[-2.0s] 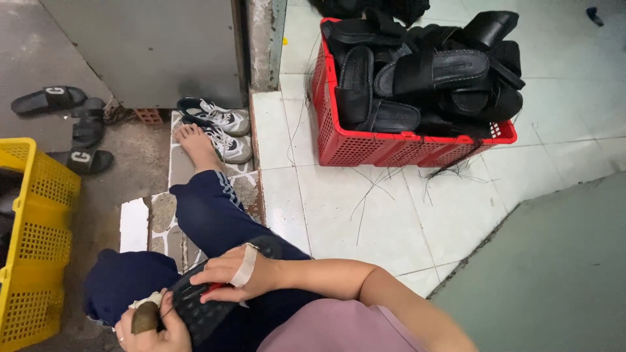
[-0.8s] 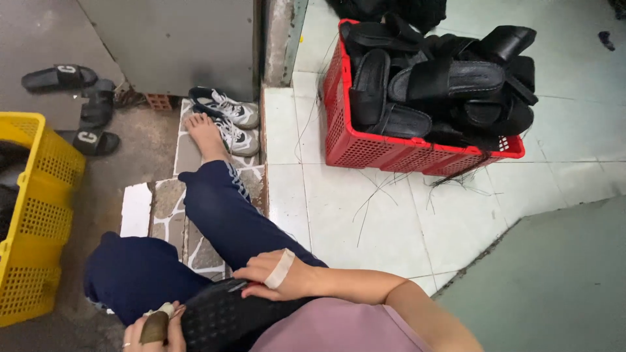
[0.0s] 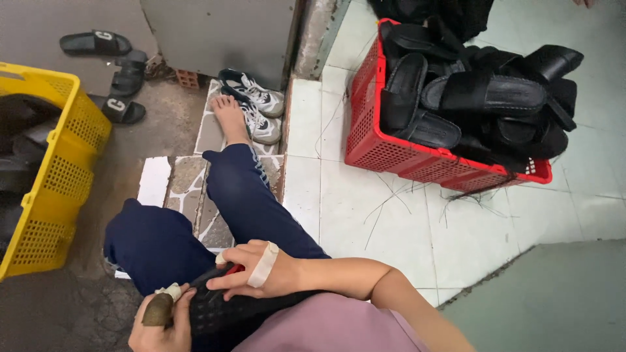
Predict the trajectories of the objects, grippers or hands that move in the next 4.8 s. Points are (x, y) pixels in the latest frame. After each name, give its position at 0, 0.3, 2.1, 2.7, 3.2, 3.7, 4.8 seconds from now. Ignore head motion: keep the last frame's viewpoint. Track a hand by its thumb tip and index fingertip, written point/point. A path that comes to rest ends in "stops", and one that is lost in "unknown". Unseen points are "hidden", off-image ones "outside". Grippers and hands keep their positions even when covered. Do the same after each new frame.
red thread snips: (233, 271) (234, 264) (308, 213) (315, 241) (325, 232) (350, 210) (314, 224)
black slide sandal: (235, 305) (235, 302) (256, 286) (256, 286) (145, 241) hidden hidden
black slide sandal: (483, 95) (483, 95) hidden hidden hidden hidden (279, 203)
right hand: (222, 293)/(210, 283) (224, 289)/(210, 277) (300, 219)/(301, 199) (299, 251)/(292, 240) (306, 233)/(303, 229) (338, 204)/(334, 200) (311, 231)/(301, 186)

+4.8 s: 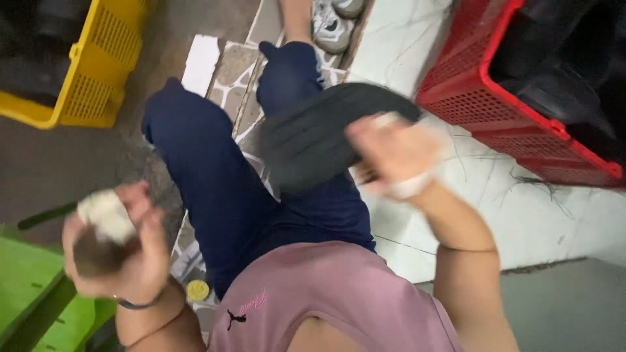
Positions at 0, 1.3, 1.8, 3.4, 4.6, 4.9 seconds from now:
red thread snips: (366, 173) (360, 164) (404, 167) (405, 135) (241, 185) (227, 181)
black slide sandal: (333, 135) (234, 170) (243, 158) (264, 182) (238, 205) (241, 209)
left hand: (152, 210)/(128, 201) (331, 161)/(315, 135) (333, 139)/(325, 141) outside (191, 190)/(187, 189) (191, 188)/(185, 184)
right hand: (360, 180)/(364, 123) (338, 160)/(338, 153) (387, 162)/(383, 148) (395, 141)/(403, 125) (231, 203)/(218, 190) (216, 198)/(205, 186)

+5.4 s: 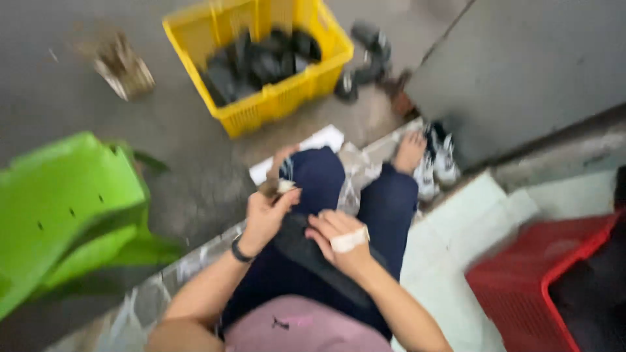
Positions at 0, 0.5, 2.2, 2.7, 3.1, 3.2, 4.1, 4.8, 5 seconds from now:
red thread snips: (354, 235) (382, 246) (452, 232) (506, 298) (466, 265) (447, 226) (579, 264) (467, 288) (383, 267)
black slide sandal: (318, 256) (334, 259) hidden hidden hidden hidden hidden hidden hidden
black slide sandal: hidden hidden hidden hidden hidden hidden outside (468, 222) (405, 218)
left hand: (291, 190)/(289, 193) (204, 208)/(201, 192) unknown
right hand: (312, 232)/(313, 222) (369, 248)/(377, 228) (442, 222)/(455, 214) (411, 142)/(422, 140) (417, 137)/(420, 125) (423, 152)/(432, 140) (570, 267)/(605, 258) (444, 272)/(463, 274) (361, 258)/(374, 258)

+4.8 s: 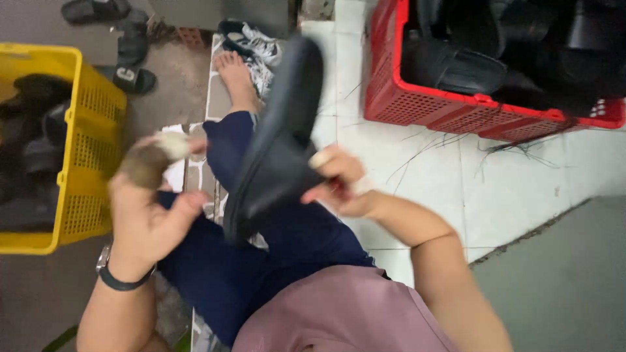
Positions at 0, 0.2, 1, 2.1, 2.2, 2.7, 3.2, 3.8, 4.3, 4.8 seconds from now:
red thread snips: (334, 185) (280, 231) (328, 202) (330, 203) (345, 193) (331, 226) (320, 225) (326, 207) (319, 214) (282, 250)
black slide sandal: (277, 142) (248, 187) (284, 245) (271, 254) (271, 252) (275, 250) (271, 245) (272, 249) (272, 249) (261, 254)
left hand: (207, 193)/(196, 147) (246, 246)/(215, 167) (281, 258)/(281, 243) (316, 234)/(311, 238) (311, 230)/(312, 233) (294, 217)/(291, 213) (297, 216)/(294, 210) (185, 229)/(185, 232) (142, 307)/(122, 321) (223, 269)/(218, 275)
right hand: (308, 194)/(322, 178) (258, 246)/(266, 233) (310, 205)/(305, 203) (318, 206)/(317, 197) (331, 203)/(333, 185) (325, 237)/(325, 213) (319, 227)/(313, 216) (320, 221)/(323, 205) (313, 225)/(308, 206) (284, 255)/(267, 241)

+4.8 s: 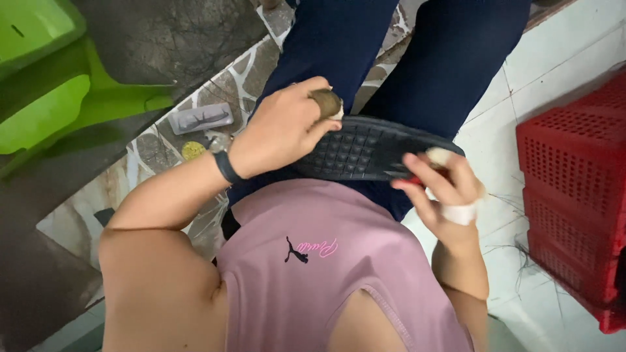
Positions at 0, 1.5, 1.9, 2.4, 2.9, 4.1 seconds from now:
red thread snips: (407, 177) (344, 133) (346, 131) (344, 128) (349, 121) (470, 161)
left hand: (342, 125)/(326, 121) (313, 107)/(313, 104) (315, 110)/(314, 106) (301, 91)/(297, 80) (335, 112)/(336, 104) unknown
right hand: (398, 180)/(409, 155) (339, 132)/(343, 114) (339, 130)/(345, 113) (345, 129)/(349, 120) (346, 119)/(353, 103) (442, 150)/(469, 132)

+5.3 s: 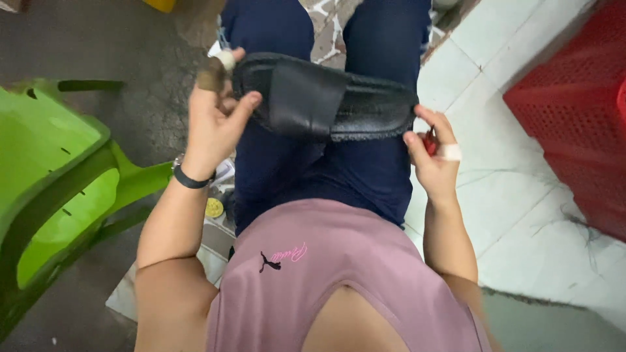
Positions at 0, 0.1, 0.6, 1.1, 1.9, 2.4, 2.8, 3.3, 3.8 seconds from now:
red thread snips: (429, 141) (436, 139) (453, 141) (460, 132) (476, 152) outside outside outside (587, 162)
black slide sandal: (325, 100) (321, 101) (325, 107) (343, 94) hidden hidden hidden hidden hidden
black slide sandal: hidden hidden hidden hidden hidden hidden outside outside (412, 126)
left hand: (256, 92)/(235, 48) (251, 91)/(229, 50) (225, 93)/(228, 70) (239, 92)/(243, 59) outside (333, 9)/outside (317, 9)/outside (309, 5)/outside (373, 185)/(361, 183)
right hand: (407, 131)/(419, 109) (409, 129)/(426, 106) (419, 132)/(440, 110) (429, 120)/(443, 100) (446, 145)/(452, 124) outside outside outside (553, 150)/(571, 122)

